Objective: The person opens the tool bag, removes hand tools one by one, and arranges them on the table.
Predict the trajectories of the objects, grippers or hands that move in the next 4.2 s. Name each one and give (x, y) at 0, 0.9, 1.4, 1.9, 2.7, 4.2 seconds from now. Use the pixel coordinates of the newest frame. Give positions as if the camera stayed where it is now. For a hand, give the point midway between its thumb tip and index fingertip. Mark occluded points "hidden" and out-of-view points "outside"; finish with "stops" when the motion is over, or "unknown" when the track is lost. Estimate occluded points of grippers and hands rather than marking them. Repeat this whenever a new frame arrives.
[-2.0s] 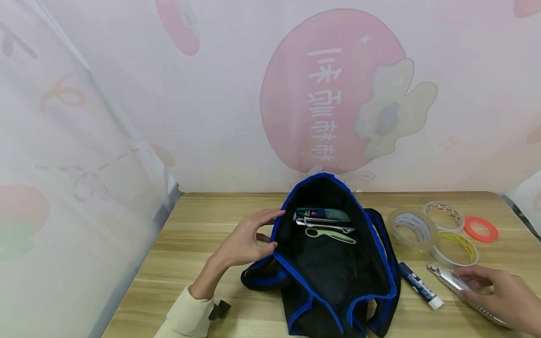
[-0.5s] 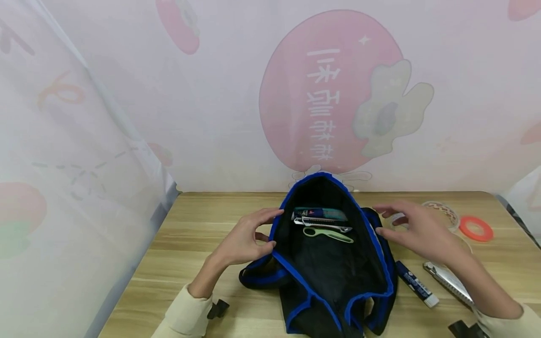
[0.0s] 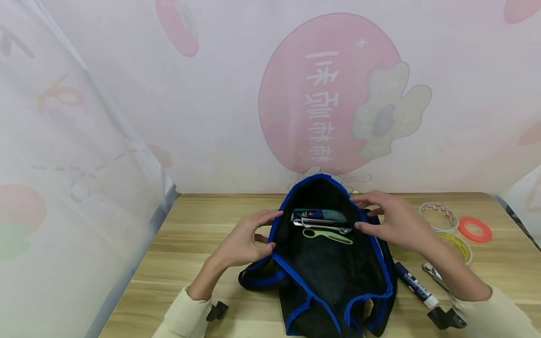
black and silver utility knife: (321, 224) (321, 224) (321, 222) (321, 225) (320, 221) (413, 236)
right hand: (342, 212) (309, 217) (305, 221) (303, 224) (302, 219) (391, 232)

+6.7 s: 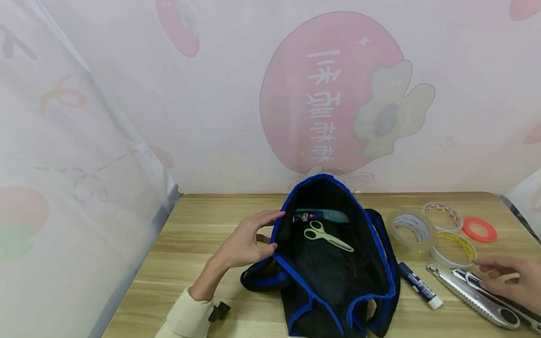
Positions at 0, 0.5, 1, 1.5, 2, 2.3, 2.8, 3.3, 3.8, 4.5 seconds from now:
right hand: (464, 269) (432, 247) (401, 223) (369, 210) (339, 207) (325, 207) (308, 211) (299, 213) (297, 216) (307, 221)

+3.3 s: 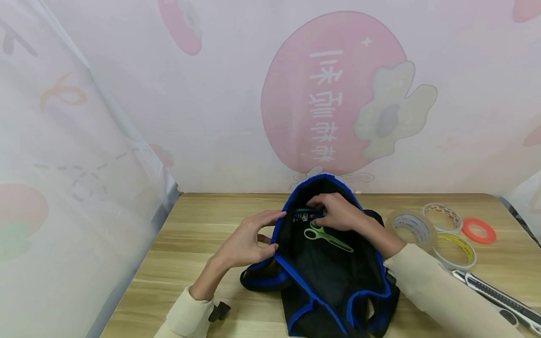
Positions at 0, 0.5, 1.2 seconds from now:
right hand: (299, 213) (297, 216) (307, 221)

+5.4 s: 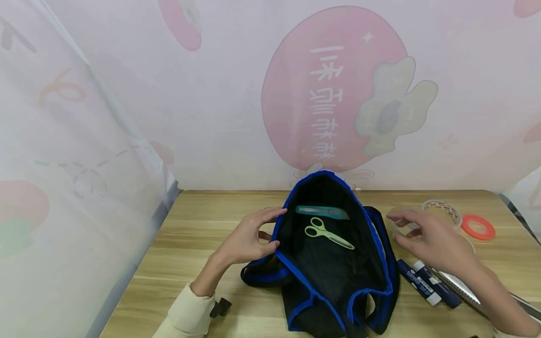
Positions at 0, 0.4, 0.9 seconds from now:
right hand: (378, 227) (354, 210) (330, 201)

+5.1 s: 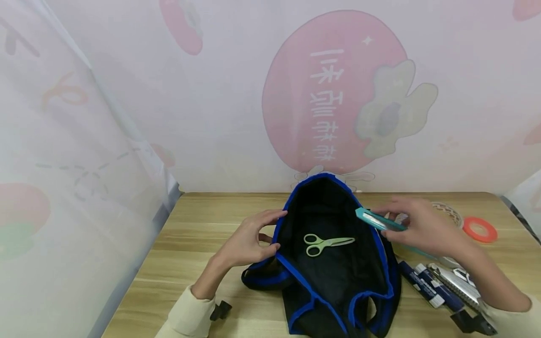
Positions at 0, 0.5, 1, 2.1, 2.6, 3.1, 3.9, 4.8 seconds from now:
teal utility knife: hidden (438, 238) (479, 261) hidden hidden (510, 290) stops

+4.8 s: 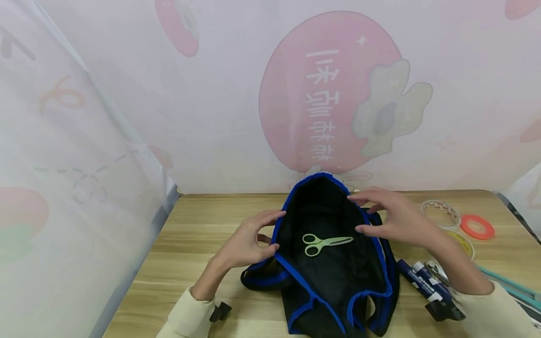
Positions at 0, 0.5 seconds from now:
right hand: (341, 213) (319, 222)

